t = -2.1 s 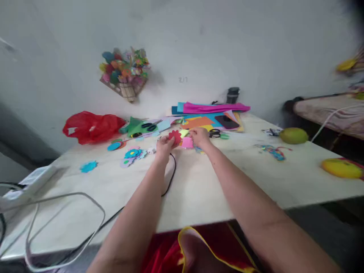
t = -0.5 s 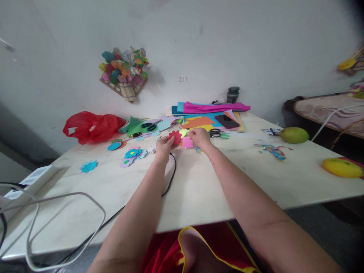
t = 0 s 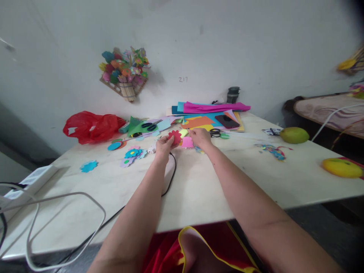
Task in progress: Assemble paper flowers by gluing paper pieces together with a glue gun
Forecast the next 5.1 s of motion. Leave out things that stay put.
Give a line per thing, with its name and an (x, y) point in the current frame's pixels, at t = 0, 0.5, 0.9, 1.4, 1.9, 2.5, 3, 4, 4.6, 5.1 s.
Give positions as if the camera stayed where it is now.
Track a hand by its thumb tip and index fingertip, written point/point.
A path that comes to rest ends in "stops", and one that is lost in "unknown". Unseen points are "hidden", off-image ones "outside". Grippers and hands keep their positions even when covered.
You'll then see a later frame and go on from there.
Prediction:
right hand: (188, 130)/(190, 137) (190, 132)/(190, 136) (188, 136)/(189, 137) (191, 135)/(189, 137) (187, 135)/(189, 138) (187, 136)/(189, 138) (189, 138)/(187, 139) (190, 137)/(188, 138) (187, 135)/(187, 138) (184, 137)/(186, 140)

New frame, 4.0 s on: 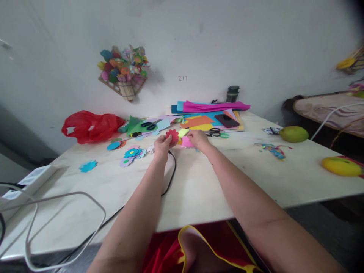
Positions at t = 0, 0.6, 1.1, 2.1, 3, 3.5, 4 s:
red paper flower: (172, 136) (172, 136) (171, 137) (165, 136) (161, 135) (154, 133) (136, 128)
white glue gun: (152, 150) (152, 150) (152, 150) (152, 150) (152, 150) (159, 148) (158, 138)
left hand: (174, 133)/(172, 137) (174, 133)/(172, 136) (173, 133)/(171, 136) (166, 133)/(165, 135) (160, 133)/(160, 135) (153, 131)/(154, 133) (135, 130)/(136, 129)
right hand: (189, 136)/(187, 138) (187, 134)/(187, 137) (183, 136)/(185, 139) (181, 149)/(176, 148) (178, 143)/(179, 145) (162, 151)/(163, 146) (166, 144)/(163, 135)

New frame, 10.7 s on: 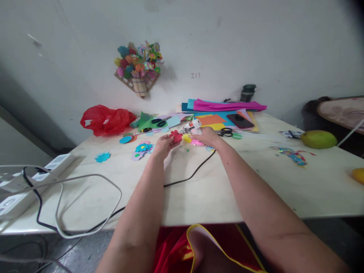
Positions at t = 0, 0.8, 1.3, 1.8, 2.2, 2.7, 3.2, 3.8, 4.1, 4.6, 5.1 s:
red paper flower: (176, 137) (176, 137) (176, 136) (168, 133) (158, 125) (166, 123) (169, 128) (170, 129) (172, 130) (172, 133) (175, 131)
white glue gun: (193, 127) (192, 127) (192, 127) (194, 124) (183, 134) (169, 143) (173, 148) stops
left hand: (174, 137)/(176, 136) (174, 137)/(176, 136) (174, 137)/(176, 136) (168, 132)/(167, 133) (157, 125)/(157, 126) (162, 121)/(163, 125) (167, 126)/(167, 130) (169, 128)/(168, 132) (170, 128)/(169, 133) (170, 130)/(169, 134) (171, 131)/(171, 133)
right hand: (190, 136)/(193, 137) (189, 137)/(193, 136) (190, 136)/(194, 136) (191, 133)/(195, 135) (187, 141)/(185, 136) (172, 149)/(172, 144) (189, 142)/(188, 143) (182, 148)/(179, 148) (182, 149)/(176, 148) (181, 152)/(177, 152) (178, 152)/(177, 151)

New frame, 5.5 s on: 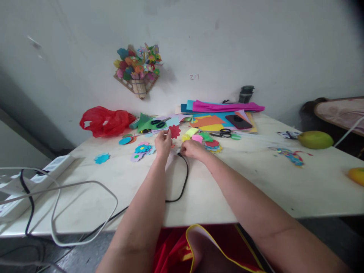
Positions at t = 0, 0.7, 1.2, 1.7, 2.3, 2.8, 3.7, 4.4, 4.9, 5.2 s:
red paper flower: (174, 132) (173, 131) (175, 131) (178, 131) (181, 133) (180, 133) (180, 133) (181, 136) (185, 136) (184, 137)
small green paper circle: hidden (182, 138) (185, 136) (186, 135) (188, 132) hidden hidden hidden hidden hidden
left hand: (172, 130)/(171, 134) (171, 128)/(169, 134) (172, 128)/(170, 134) (176, 131)/(174, 134) (180, 134)/(178, 135) (179, 133)/(175, 136) (180, 134)/(176, 136) (182, 136)/(178, 136) (185, 137)/(184, 137) (185, 137)/(184, 137)
right hand: (184, 153)/(182, 153) (184, 140)/(183, 138) (185, 135)/(186, 138) (184, 137)/(188, 136) (186, 133)/(190, 133) (188, 128)/(191, 132) (187, 131)/(190, 133) (188, 130)/(189, 130) (185, 132)/(184, 131) (185, 133)/(184, 132)

